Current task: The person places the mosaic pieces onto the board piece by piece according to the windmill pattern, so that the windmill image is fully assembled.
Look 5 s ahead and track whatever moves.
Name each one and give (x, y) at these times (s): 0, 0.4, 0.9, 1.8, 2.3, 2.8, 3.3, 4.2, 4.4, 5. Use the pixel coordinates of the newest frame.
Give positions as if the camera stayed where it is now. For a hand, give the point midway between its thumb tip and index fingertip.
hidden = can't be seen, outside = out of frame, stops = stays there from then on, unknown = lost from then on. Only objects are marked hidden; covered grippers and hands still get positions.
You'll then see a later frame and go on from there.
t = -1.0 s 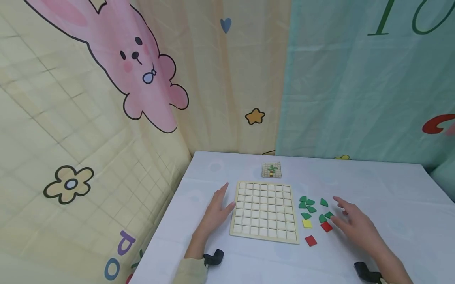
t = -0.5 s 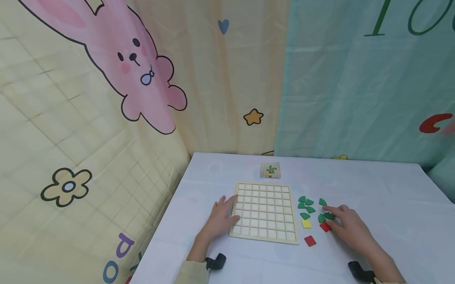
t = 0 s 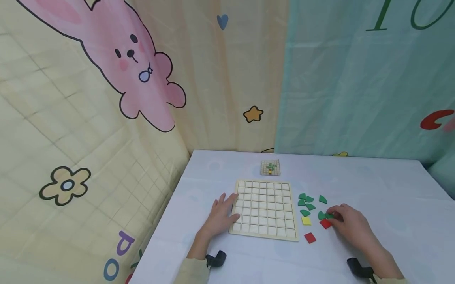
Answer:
green quarter-circle tile: (329, 215) (330, 218) (331, 215) (315, 206) (304, 199) (294, 196) (280, 194) (264, 191) stops
right hand: (328, 220) (329, 222) (331, 218) (313, 208) (304, 201) (292, 195) (280, 192) (265, 189) stops

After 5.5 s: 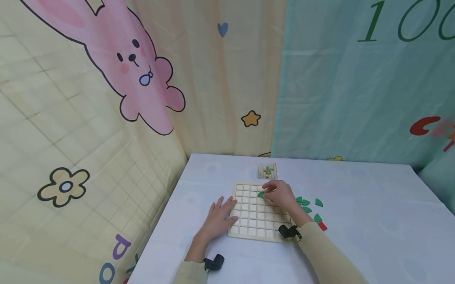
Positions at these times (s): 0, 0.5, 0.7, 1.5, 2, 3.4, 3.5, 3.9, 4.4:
green quarter-circle tile: (299, 200) (299, 200) (299, 200) (299, 200) (299, 200) (298, 199) (297, 199) (293, 198) (285, 199)
right hand: (262, 193) (276, 191) (284, 191) (299, 199) (300, 201) (297, 198) (296, 198) (291, 196) (283, 197)

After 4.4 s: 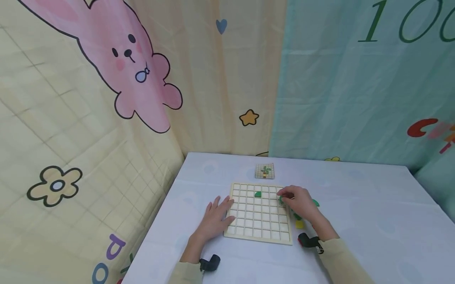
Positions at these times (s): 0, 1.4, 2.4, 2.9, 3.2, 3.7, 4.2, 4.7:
green quarter-circle tile: (282, 200) (260, 200) stops
right hand: (280, 197) (257, 197) (257, 200) (259, 199) (265, 197) (279, 194) (296, 193) (304, 202)

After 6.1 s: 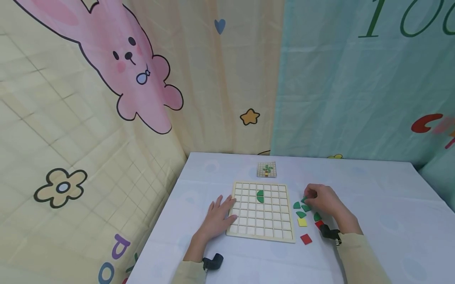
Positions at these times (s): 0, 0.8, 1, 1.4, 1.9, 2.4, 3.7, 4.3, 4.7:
green quarter-circle tile: (304, 200) (299, 194) (295, 195) (290, 196) (283, 197) (277, 198) (267, 200) stops
right hand: (305, 201) (295, 195) (291, 196) (286, 196) (281, 197) (276, 197) (267, 199) (280, 198) (295, 197)

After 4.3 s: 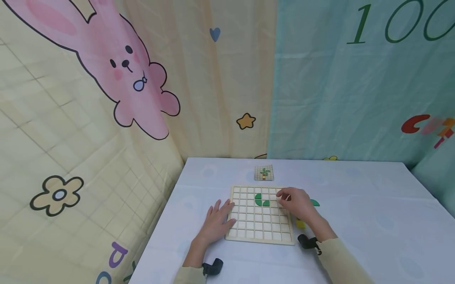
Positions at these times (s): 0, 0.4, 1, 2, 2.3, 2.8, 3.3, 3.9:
green quarter-circle tile: (316, 203) (315, 203) (314, 202) (316, 202) (315, 202) (310, 199) (303, 199) (295, 198)
right hand: (278, 201) (292, 199) (313, 201) (314, 206) (315, 204) (310, 201) (302, 200) (293, 198)

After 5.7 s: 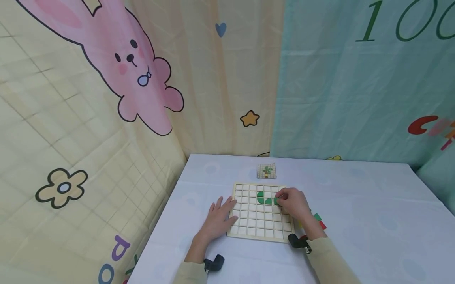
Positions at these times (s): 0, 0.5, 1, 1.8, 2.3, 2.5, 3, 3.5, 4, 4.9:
green quarter-circle tile: (296, 207) (296, 207) (296, 207) (296, 207) (296, 207) (296, 207) (297, 206) (298, 207) (294, 201) (276, 203)
right hand: (276, 200) (274, 201) (275, 200) (290, 197) (297, 202) (296, 206) (296, 208) (298, 209) (296, 203) (276, 204)

